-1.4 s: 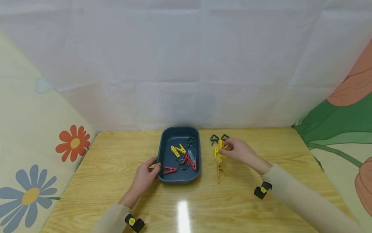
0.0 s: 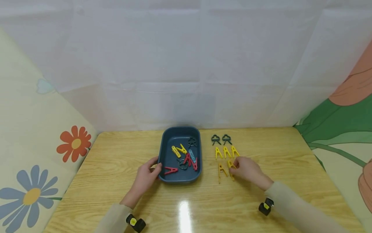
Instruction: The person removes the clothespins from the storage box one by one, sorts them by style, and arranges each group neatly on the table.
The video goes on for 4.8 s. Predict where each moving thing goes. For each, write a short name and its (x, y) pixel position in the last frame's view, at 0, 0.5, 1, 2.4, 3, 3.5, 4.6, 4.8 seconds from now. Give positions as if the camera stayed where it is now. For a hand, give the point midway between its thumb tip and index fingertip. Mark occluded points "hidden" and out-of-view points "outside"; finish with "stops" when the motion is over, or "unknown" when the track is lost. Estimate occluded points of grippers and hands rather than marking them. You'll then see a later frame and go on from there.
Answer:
right hand: (220, 168) (219, 169) (219, 168) (179, 139) (172, 142) (174, 145) stops

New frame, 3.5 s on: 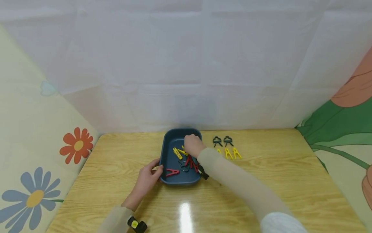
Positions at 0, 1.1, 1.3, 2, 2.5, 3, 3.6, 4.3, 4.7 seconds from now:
dark green clover-shaped clip: hidden hidden hidden (184, 145) (184, 144) (183, 145) (182, 145) (182, 141) (193, 137)
right hand: (175, 147) (177, 147) (176, 145) (176, 146) (177, 147) (177, 148) (176, 148) (175, 144) (185, 140)

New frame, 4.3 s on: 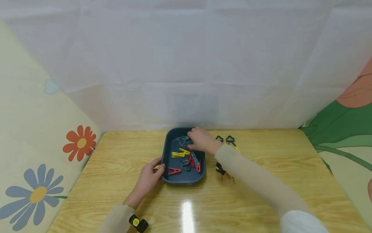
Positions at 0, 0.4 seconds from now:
dark green clover-shaped clip: (184, 140) (195, 137)
right hand: (177, 143) (187, 139)

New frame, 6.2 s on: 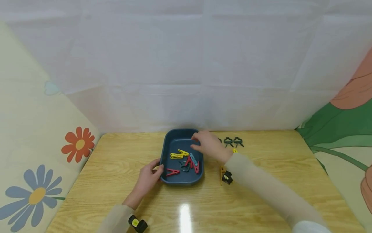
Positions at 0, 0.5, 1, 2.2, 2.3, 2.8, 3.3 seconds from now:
right hand: (180, 144) (174, 152) (170, 151) (171, 149) (171, 149) (173, 149) (174, 149)

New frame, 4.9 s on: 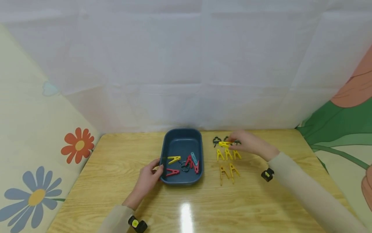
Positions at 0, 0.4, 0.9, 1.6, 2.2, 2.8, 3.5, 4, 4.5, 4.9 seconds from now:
yellow clothespin: (225, 144) (237, 148) (244, 150) stops
right hand: (215, 145) (227, 149) (233, 153) (232, 154) (232, 154) (232, 155) (229, 146) (217, 143) (199, 140) (185, 144)

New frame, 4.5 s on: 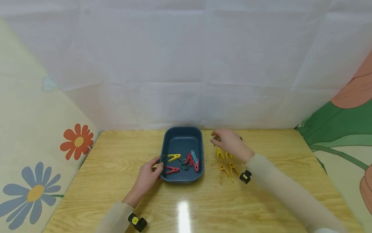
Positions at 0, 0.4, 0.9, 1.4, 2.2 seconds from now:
right hand: (199, 138) (186, 142) (178, 151) stops

